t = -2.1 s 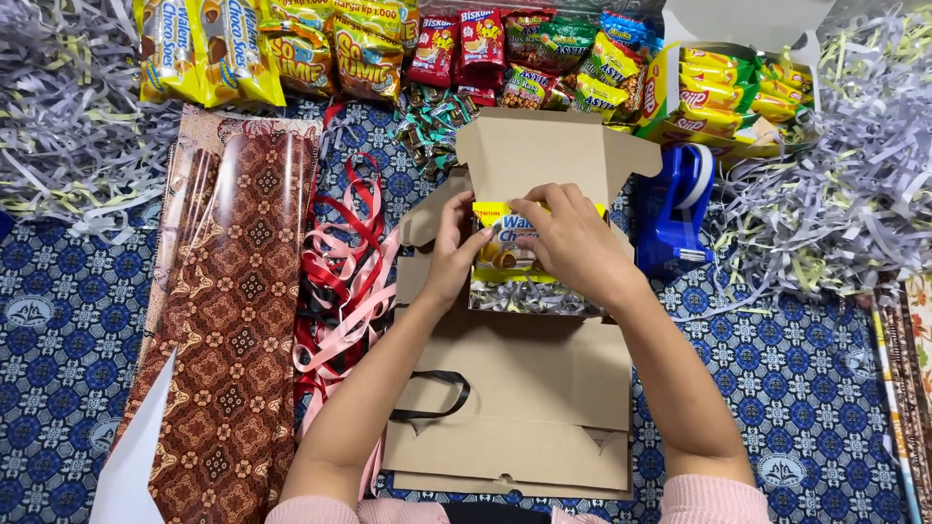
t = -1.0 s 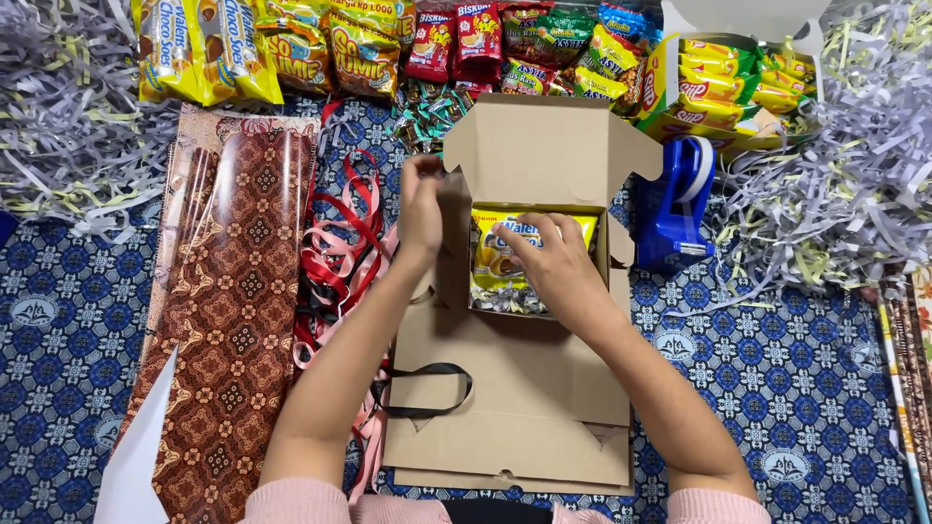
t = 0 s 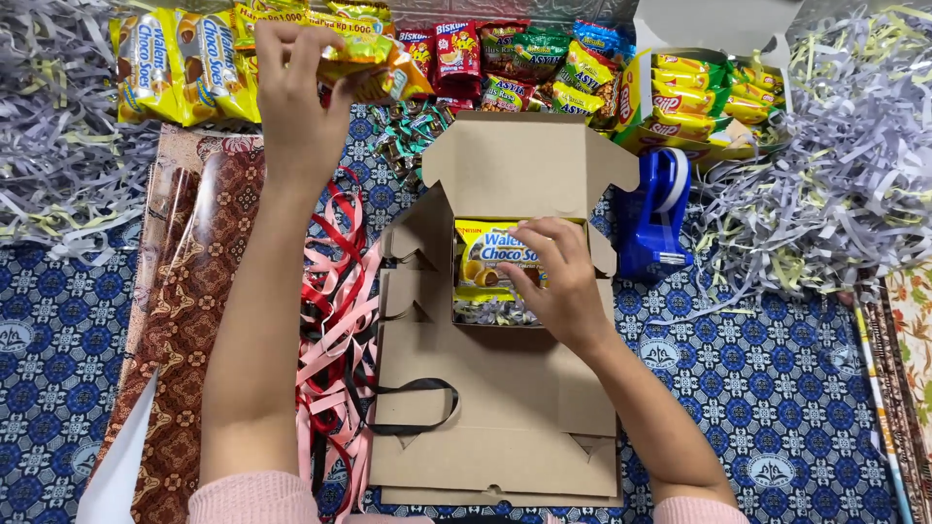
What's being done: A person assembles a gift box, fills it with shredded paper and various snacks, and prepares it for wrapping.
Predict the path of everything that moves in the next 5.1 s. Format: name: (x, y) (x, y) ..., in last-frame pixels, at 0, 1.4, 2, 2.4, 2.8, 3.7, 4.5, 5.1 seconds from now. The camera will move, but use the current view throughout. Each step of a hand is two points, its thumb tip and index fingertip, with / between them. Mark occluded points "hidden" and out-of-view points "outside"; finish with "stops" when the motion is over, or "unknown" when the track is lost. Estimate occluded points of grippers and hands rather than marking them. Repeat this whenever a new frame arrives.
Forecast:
yellow So Yumie snack packet: (364, 63) (510, 273) (487, 292) (483, 290) (492, 285) (485, 280) (488, 286) (491, 291)
red Biskuat packet: (457, 51) (457, 51) (457, 51) (457, 51) (457, 51) (445, 51) (516, 163) (547, 289)
left hand: (348, 76)/(341, 45) (463, 240)/(444, 219) (483, 256)/(490, 253) (492, 274)/(493, 250) (485, 279)/(478, 268) stops
right hand: (501, 262)/(515, 232) (517, 280)/(542, 228) (496, 297)/(495, 252) (499, 300)/(498, 254) (457, 62)/(469, 70) (431, 66)/(471, 55) (512, 194)/(521, 142) (543, 311)/(567, 263)

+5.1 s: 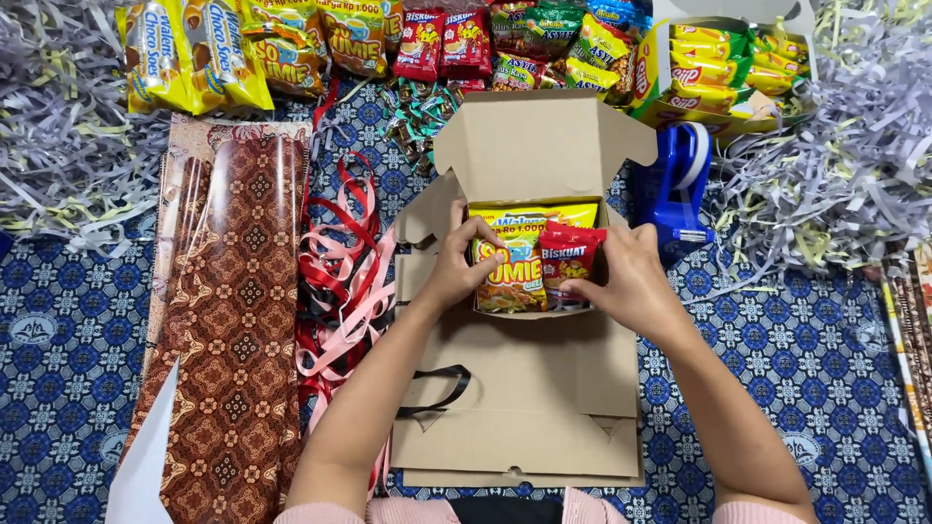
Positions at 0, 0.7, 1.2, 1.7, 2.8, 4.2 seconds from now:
patterned cardboard gift box: (536, 221) (536, 221) (536, 221) (536, 221) (543, 241) (538, 220)
yellow-green Siip snack bar: hidden hidden (694, 75) (721, 58) (539, 291) (564, 292)
left hand: (500, 257)/(496, 246) (503, 259)/(499, 246) (503, 256)/(498, 246) (502, 255)/(498, 246) (488, 237)/(479, 197) (430, 131)/(433, 116)
right hand: (563, 289)/(586, 239) (556, 269)/(552, 240) (697, 84)/(691, 70) (757, 43)/(755, 34) (538, 286)/(544, 277) (607, 227)/(595, 218)

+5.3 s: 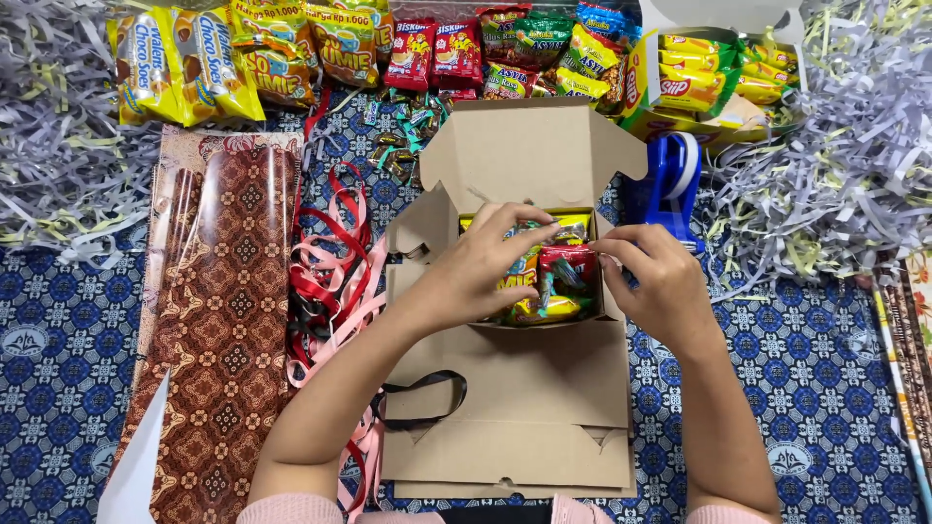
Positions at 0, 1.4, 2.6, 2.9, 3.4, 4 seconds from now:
patterned cardboard gift box: (527, 233) (529, 231) (525, 232) (526, 230) (525, 264) (525, 239)
handful of small teal and brown candies: (542, 255) (517, 213) (517, 223) (517, 223) hidden hidden
left hand: (531, 290)/(553, 231) (488, 182)/(495, 178) (386, 126)/(383, 121) (394, 156)/(402, 121) (418, 171)/(437, 161) (518, 299)/(523, 250)
right hand: (607, 255)/(598, 249) (538, 219)/(534, 200) (516, 145)/(533, 72) (536, 158)/(547, 103) (501, 327)/(507, 285) (510, 279)/(517, 258)

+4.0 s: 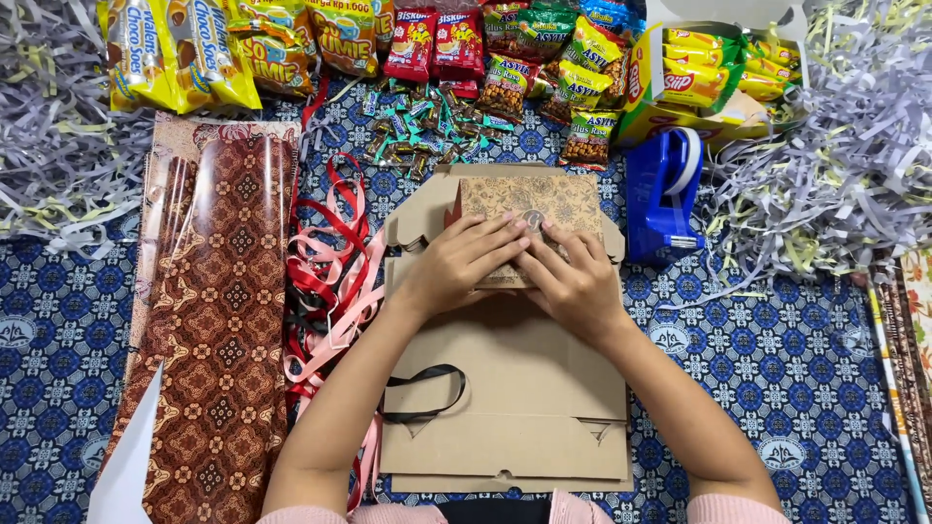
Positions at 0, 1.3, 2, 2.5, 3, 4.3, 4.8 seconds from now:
left hand: (520, 293)/(526, 244) (499, 285)/(519, 279) (493, 293)/(526, 288) (510, 283)/(502, 227) (460, 227)/(473, 215) (512, 293)/(469, 201) (506, 289)/(452, 224)
right hand: (512, 273)/(519, 253) (548, 286)/(529, 273) (549, 295)/(542, 263) (546, 277)/(543, 265) (543, 308)/(526, 276) (562, 258)/(547, 250) (542, 286)/(526, 265)

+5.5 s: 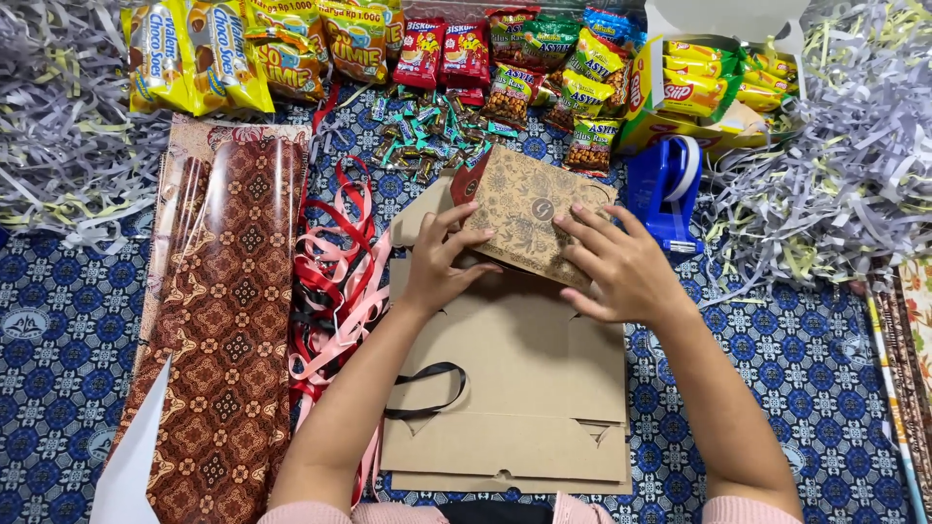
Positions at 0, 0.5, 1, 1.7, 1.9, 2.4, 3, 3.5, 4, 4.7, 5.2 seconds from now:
patterned cardboard gift box: (534, 215) (526, 227) (524, 226) (523, 223) (522, 223) (521, 219) stops
left hand: (502, 267)/(492, 233) (504, 272)/(487, 255) (509, 272)/(517, 268) (516, 272)/(519, 257) (508, 273)/(515, 253) (480, 269)/(492, 242) (515, 278)/(509, 257) (507, 288)/(504, 258) (517, 279)/(503, 254) (515, 277)/(506, 256) (513, 280)/(514, 248)
right hand: (558, 289)/(560, 252) (555, 266)/(524, 265) (560, 265)/(523, 274) (534, 277)/(528, 255) (537, 274)/(531, 254) (576, 214)/(556, 226) (538, 316)/(534, 301) (516, 305)/(535, 293) (542, 262)/(558, 276) (525, 273)/(558, 281) (532, 277)/(557, 283)

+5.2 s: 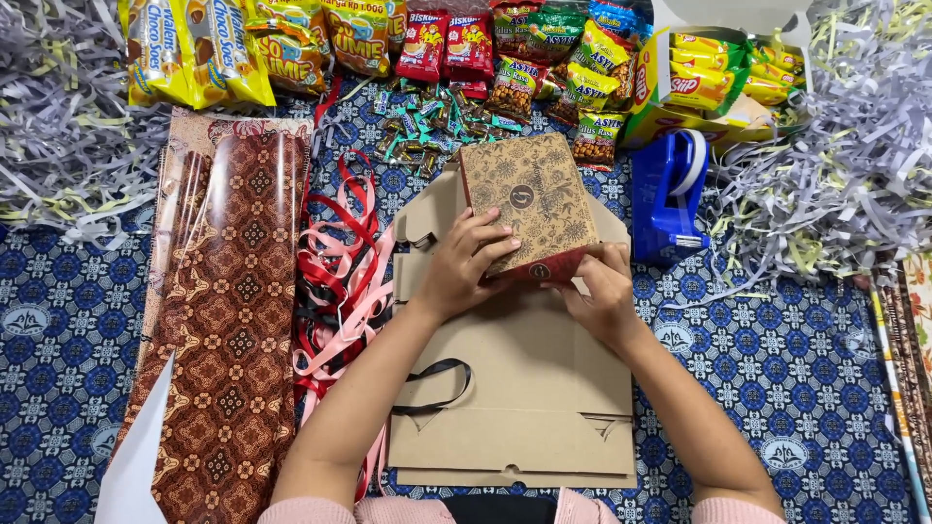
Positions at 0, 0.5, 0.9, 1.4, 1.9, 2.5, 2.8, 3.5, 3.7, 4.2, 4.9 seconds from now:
left hand: (520, 275)/(521, 243) (522, 270)/(521, 243) (521, 267)/(521, 242) (524, 268)/(519, 239) (524, 270)/(519, 237) (525, 275)/(520, 239) (521, 275)/(520, 238) (523, 272)/(520, 237) (524, 273)/(520, 239) (520, 271)/(523, 245) (515, 276)/(540, 265)
right hand: (540, 272)/(565, 278) (548, 257)/(573, 277) (546, 252)/(575, 277) (544, 257)/(570, 270) (543, 255)/(559, 259) (539, 275)/(554, 267) (537, 280)/(555, 270) (544, 262)/(563, 269) (535, 265)/(554, 266) (544, 264)/(573, 248) (543, 267)/(556, 245)

